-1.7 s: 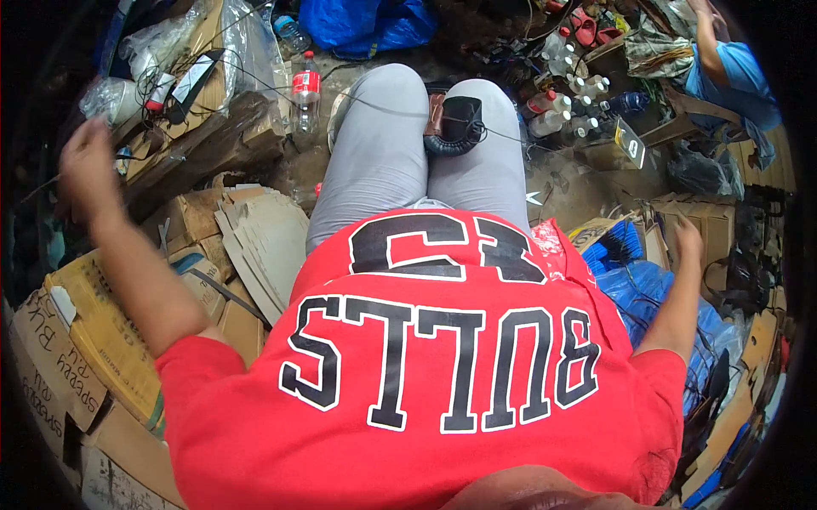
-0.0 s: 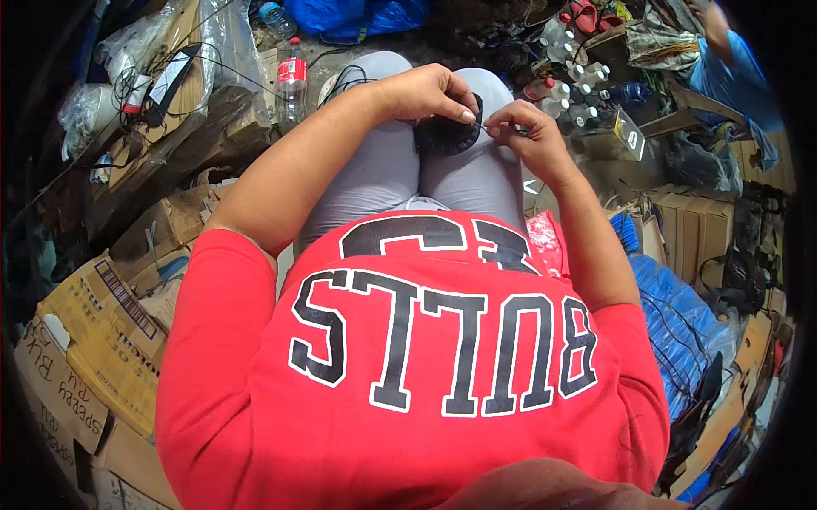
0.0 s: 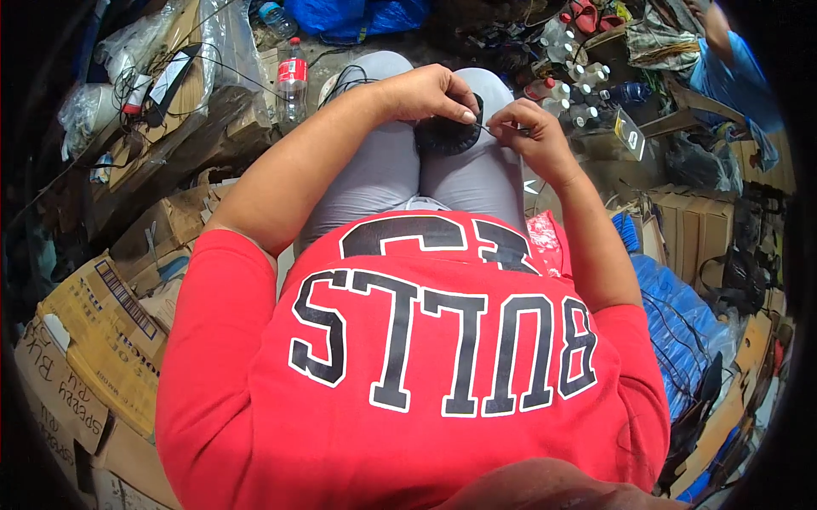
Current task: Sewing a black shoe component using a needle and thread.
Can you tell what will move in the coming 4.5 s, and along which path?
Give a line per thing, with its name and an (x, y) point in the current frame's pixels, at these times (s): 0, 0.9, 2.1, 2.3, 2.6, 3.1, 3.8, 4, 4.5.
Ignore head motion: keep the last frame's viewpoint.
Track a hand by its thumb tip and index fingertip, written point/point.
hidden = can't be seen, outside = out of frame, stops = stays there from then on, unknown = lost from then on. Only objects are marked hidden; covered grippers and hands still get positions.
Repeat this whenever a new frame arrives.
long black thread: (352, 76) (352, 76) (492, 125) (498, 126) (492, 134) (502, 135) stops
silver sewing needle: (483, 125) hidden hidden hidden (487, 122) (502, 136) (488, 119) stops
left hand: (471, 124)/(471, 118) (456, 126)/(474, 124) (369, 41)/(377, 66) (408, 71)/(413, 65) (482, 116)/(479, 104) (483, 117)/(483, 114) (470, 114)/(479, 113) (471, 115)/(481, 114) (477, 114)/(483, 114)
right hand: (496, 133)/(492, 124) (501, 132)/(484, 130) (550, 134)/(540, 136) (545, 112)/(539, 107) (491, 133)/(512, 140) (526, 138)/(536, 159) (523, 137)/(506, 123) (524, 139)/(509, 125) (519, 135)/(503, 121)

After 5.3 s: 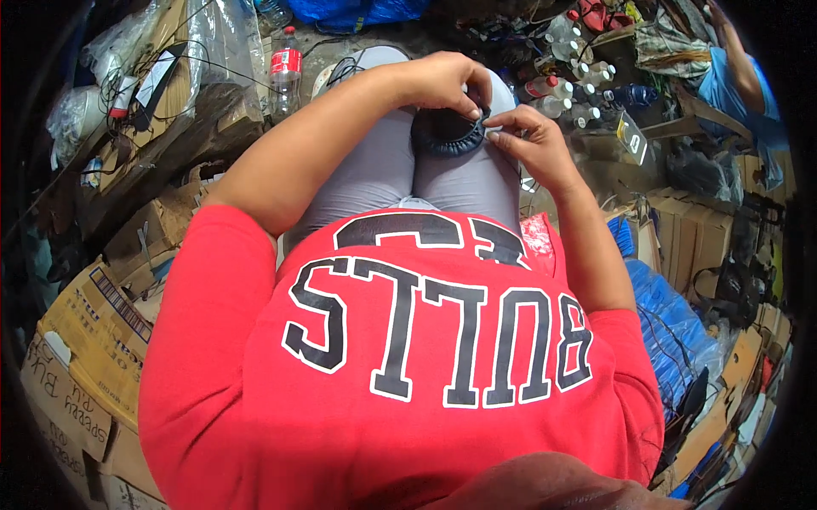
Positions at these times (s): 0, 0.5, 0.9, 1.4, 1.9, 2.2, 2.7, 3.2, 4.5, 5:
long black thread: (500, 144) (490, 154) (507, 153) (506, 153) (500, 146) (502, 123) (489, 140) (489, 134) (464, 79) (467, 79)
silver sewing needle: (484, 122) (443, 120) (468, 123) (469, 124) hidden hidden hidden hidden (472, 119) (485, 121)
left hand: (467, 111)/(481, 106) (426, 123)/(435, 116) (440, 120)/(456, 113) (443, 122)/(456, 118) (443, 102)/(456, 87) (426, 73)/(433, 64) (426, 32)/(429, 40) (380, 32)/(367, 59) (441, 122)/(446, 110) (454, 124)/(453, 115)
right hand: (493, 139)/(487, 127) (496, 154)/(483, 133) (508, 136)/(486, 126) (508, 140)/(484, 125) (506, 137)/(499, 128) (556, 106)/(546, 108) (566, 125)/(557, 159) (555, 157)/(548, 164) (483, 132)/(474, 116) (482, 130)/(482, 124)

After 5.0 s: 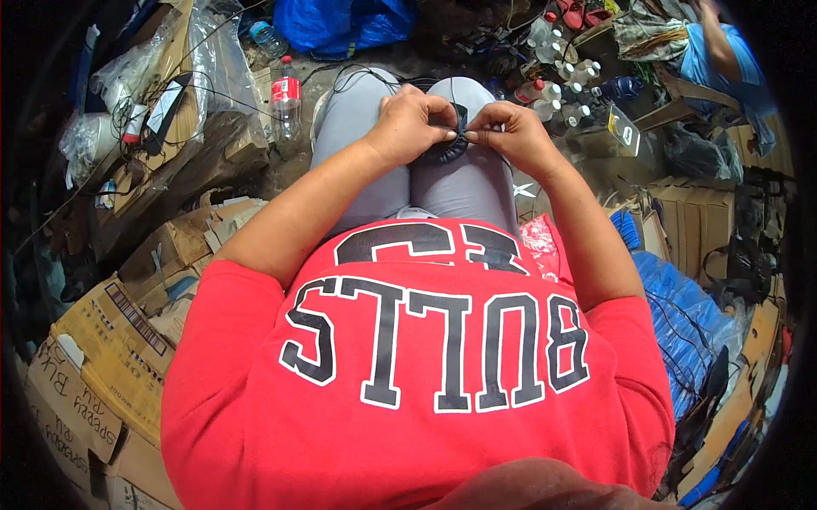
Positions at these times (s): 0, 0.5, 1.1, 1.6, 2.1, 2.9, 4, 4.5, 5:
long black thread: (452, 89) (476, 135) (490, 122) (493, 130) (496, 123) (489, 154) (486, 127) (461, 124) (374, 110)
left hand: (445, 133)/(443, 124) (439, 126)/(443, 122) (445, 126)/(450, 122) (447, 127)/(451, 122) (450, 128)/(456, 122) (447, 127)/(450, 122) (343, 130)/(355, 124) (426, 156)/(420, 158) (83, 155)/(77, 152)
right hand: (471, 136)/(472, 130) (487, 147)/(491, 146) (519, 108)/(527, 111) (522, 121)/(527, 131) (522, 116)/(525, 112) (533, 174)/(531, 170) (538, 138)/(533, 134) (489, 100)/(480, 115) (665, 214)/(669, 203)

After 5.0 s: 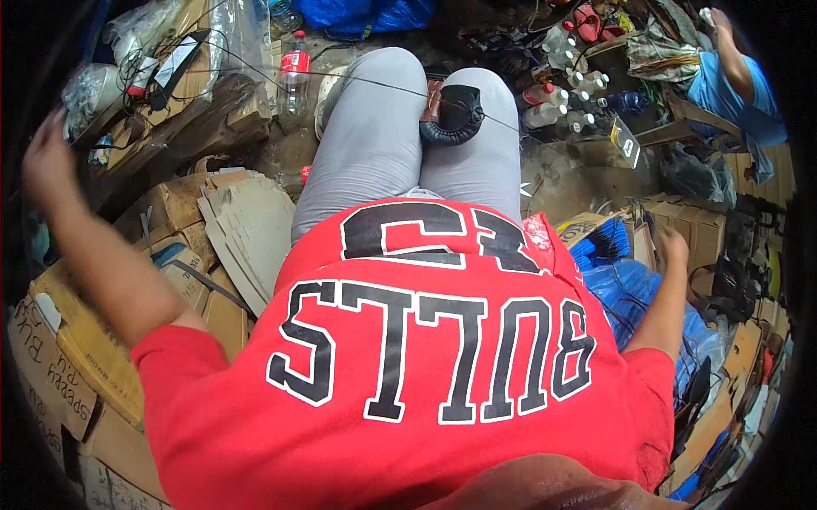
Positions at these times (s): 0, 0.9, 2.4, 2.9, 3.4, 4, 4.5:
long black thread: (396, 88) (495, 123) (491, 133) (492, 134) (493, 130) (486, 133) (501, 131)
silver sewing needle: hidden hidden (483, 123) (484, 124) (486, 125) (446, 121) hidden
left hand: (85, 103)/(77, 100) (439, 89)/(449, 65) (468, 121)/(477, 118) (460, 117)/(477, 110) (458, 118)/(468, 111) (409, 134)/(420, 114) (365, 20)/(375, 45)
right hand: (652, 222)/(656, 212) (515, 114)/(503, 99) (494, 136)/(491, 124) (495, 132)/(484, 124) (499, 126)/(495, 121) (494, 136)/(493, 131) (564, 98)/(558, 128)

